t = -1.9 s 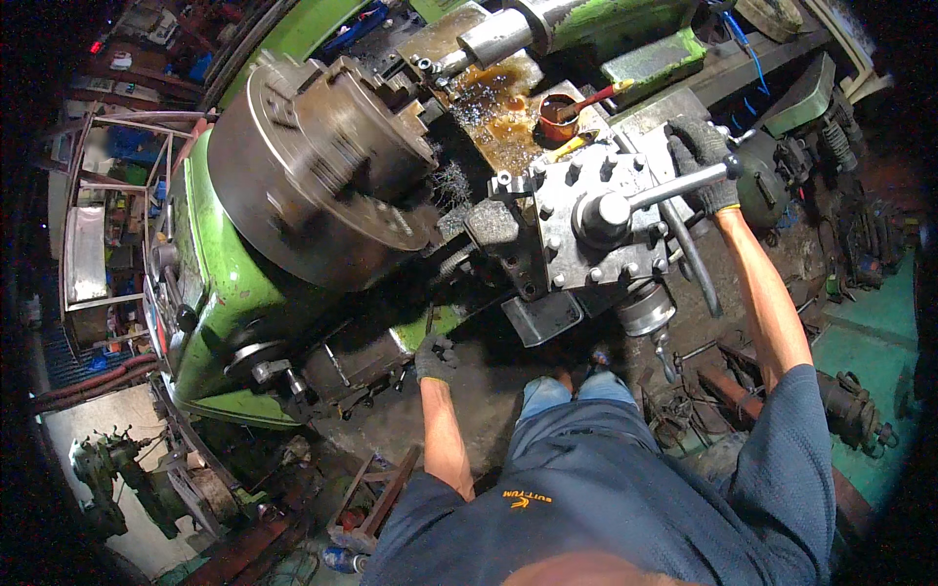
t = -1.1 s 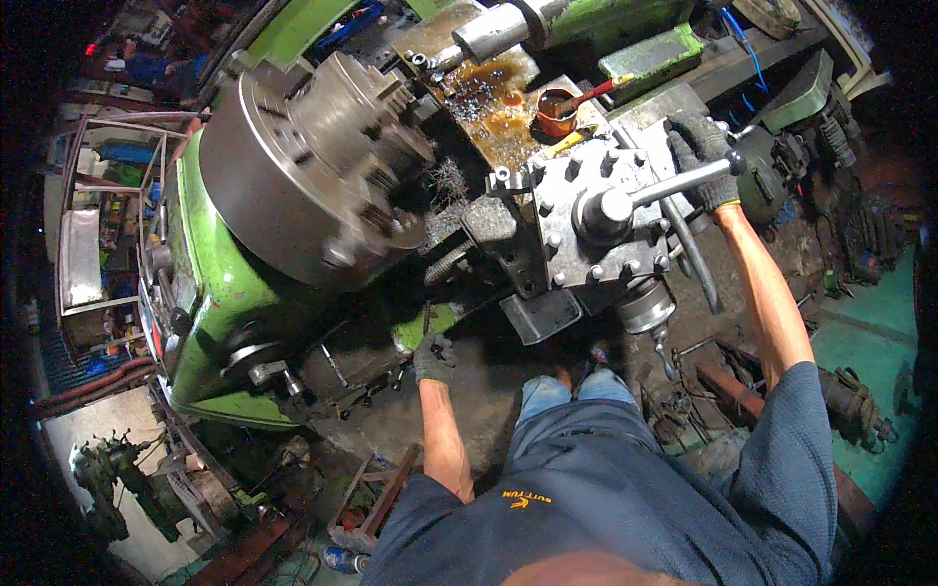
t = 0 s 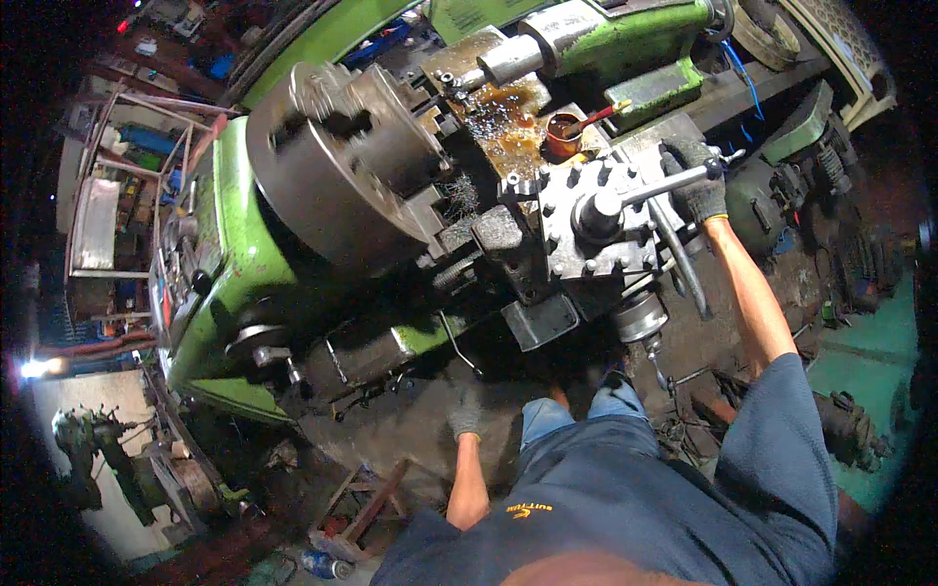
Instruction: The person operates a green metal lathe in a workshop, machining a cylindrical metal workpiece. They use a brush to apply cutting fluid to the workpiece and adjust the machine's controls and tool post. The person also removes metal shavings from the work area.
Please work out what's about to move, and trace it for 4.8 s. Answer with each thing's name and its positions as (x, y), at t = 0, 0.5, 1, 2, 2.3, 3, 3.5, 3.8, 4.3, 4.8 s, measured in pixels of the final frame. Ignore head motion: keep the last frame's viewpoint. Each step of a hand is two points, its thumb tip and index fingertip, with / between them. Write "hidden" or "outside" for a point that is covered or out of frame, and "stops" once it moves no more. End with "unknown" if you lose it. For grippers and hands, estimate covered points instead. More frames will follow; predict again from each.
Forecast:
left hand: (470, 387)/(462, 383) (269, 251)/(262, 243) (245, 236)/(240, 235) (247, 230)/(242, 225) (247, 229)/(240, 218) (251, 227)/(241, 216) (248, 227)/(240, 216) stops

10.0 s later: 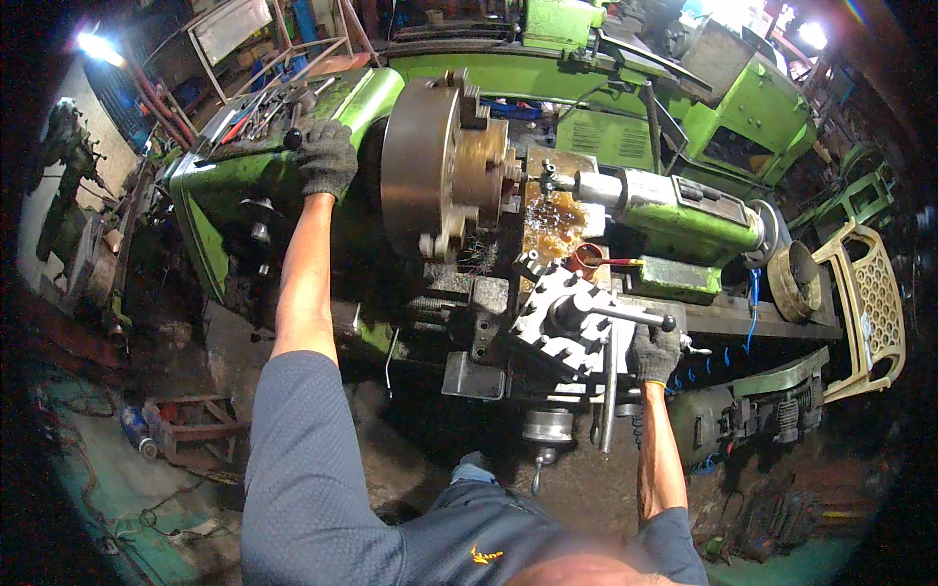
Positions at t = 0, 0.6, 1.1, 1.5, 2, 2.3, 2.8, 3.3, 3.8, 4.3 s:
left hand: (345, 142)/(346, 134) (344, 141)/(345, 136) (341, 143)/(343, 136) (342, 144)/(344, 133) (339, 145)/(343, 133) (344, 144)/(346, 133) (349, 142)/(349, 137) (363, 144)/(363, 139) stops
right hand: (646, 325)/(651, 317) (646, 325)/(650, 316) (644, 325)/(648, 316) (645, 327)/(648, 317) (643, 327)/(647, 318) (645, 325)/(649, 316) (647, 322)/(654, 318) (660, 326)/(665, 318) stops

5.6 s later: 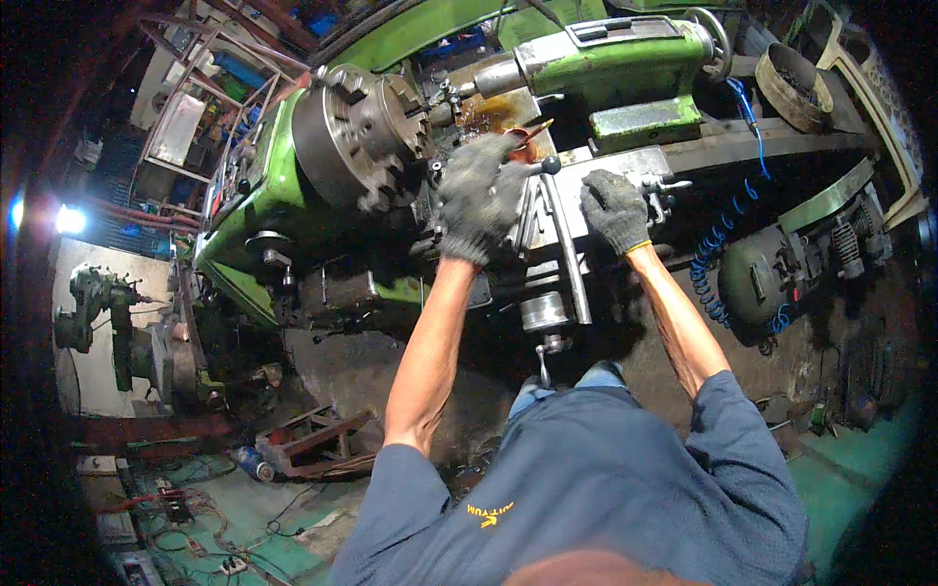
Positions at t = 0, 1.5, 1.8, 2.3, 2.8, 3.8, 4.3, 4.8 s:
tailstock handwheel: (709, 44) (709, 44) (707, 40) (699, 42) (702, 39) (723, 38) stops
left hand: (514, 169)/(508, 147) (554, 156)/(552, 157) (554, 165)/(556, 157) (555, 175)/(555, 160) (554, 172)/(554, 159) (585, 196)/(585, 171) (589, 193)/(589, 166) (586, 192)/(585, 164)
right hand: (586, 197)/(589, 182) (736, 160)/(742, 157) (716, 46)/(732, 44) (704, 36)/(713, 43) (704, 31)/(716, 42) (739, 41)/(747, 39) stops

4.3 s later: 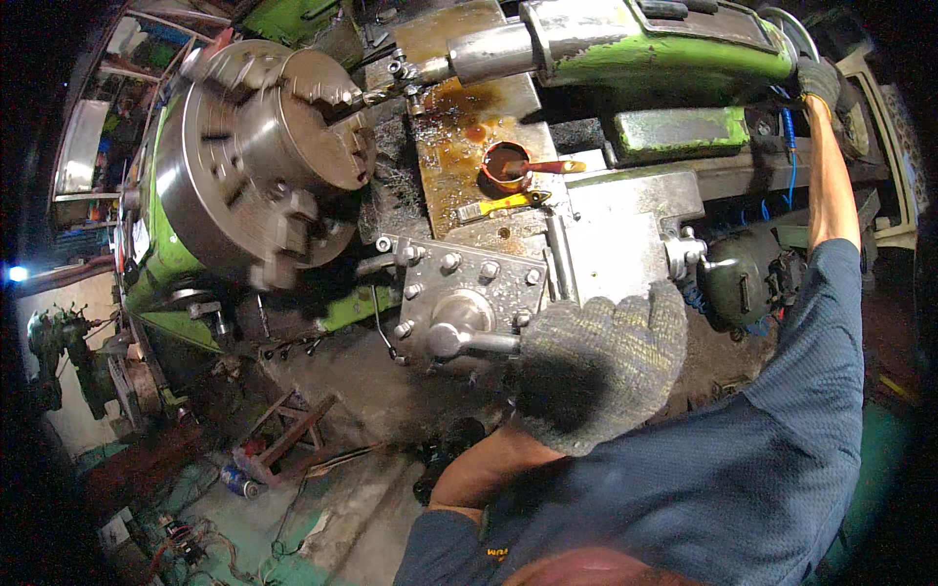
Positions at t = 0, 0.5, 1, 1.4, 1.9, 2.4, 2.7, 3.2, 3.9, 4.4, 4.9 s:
tailstock handwheel: (791, 53) (791, 50) (788, 48) (792, 52) (799, 62) (792, 52) (790, 52) (804, 56) (794, 52) (796, 48) (824, 74)
left hand: (648, 347)/(655, 295) (643, 344)/(651, 291) (648, 346)/(653, 291) (643, 349)/(653, 298) (651, 342)/(657, 294) (647, 343)/(654, 295) (645, 355)/(655, 309) (642, 334)/(647, 294) (639, 313)/(639, 289) (636, 315)/(638, 271) (607, 264)/(604, 241)
right hand: (802, 52)/(808, 57) (801, 53)/(809, 55) (802, 53)/(808, 56) (805, 54)/(812, 59) (808, 63)/(814, 68) (805, 59)/(814, 66) (807, 60)/(816, 62) (809, 56)/(818, 61) (800, 50)/(806, 53) (804, 53)/(810, 58) (825, 94)/(827, 82)

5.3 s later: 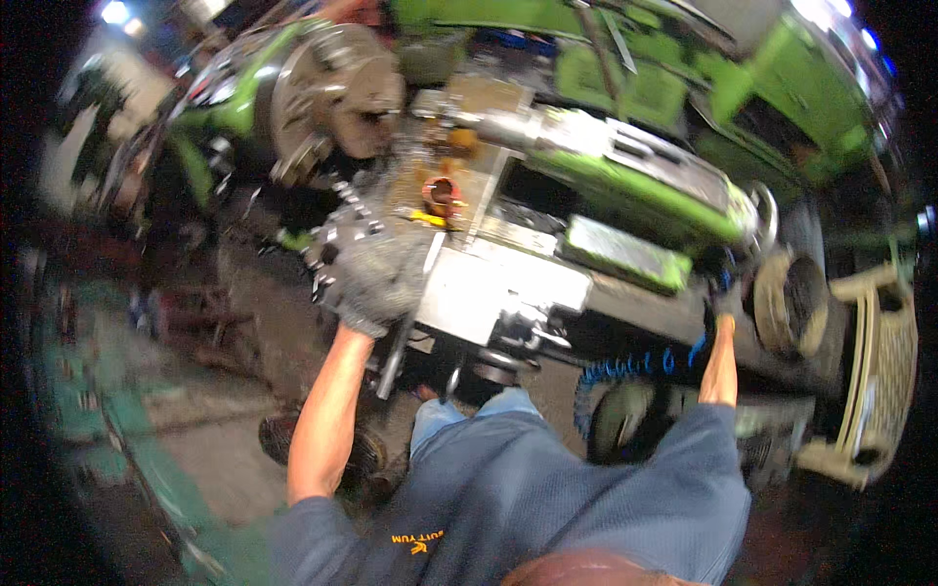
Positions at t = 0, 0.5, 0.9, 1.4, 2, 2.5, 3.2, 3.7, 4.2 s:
blue air blow gun: (725, 272) (723, 341) (572, 178) (494, 151) (485, 140) (467, 133) (452, 129) (447, 130) (498, 150)
left hand: (421, 252)/(426, 239) (423, 250)/(416, 257) (431, 235)/(421, 245) (431, 235)/(423, 242) (429, 234)/(422, 240) (429, 234)/(422, 240) (423, 241)/(419, 245) (424, 241)/(417, 246) (428, 241)/(423, 237)
right hand: (720, 273)/(741, 265) (705, 340)/(706, 329) (560, 219)/(571, 187) (495, 182)/(509, 160) (489, 172)/(501, 151) (468, 161)/(477, 135) (450, 158)/(460, 156) (446, 160)/(456, 154) (492, 185)/(504, 164)

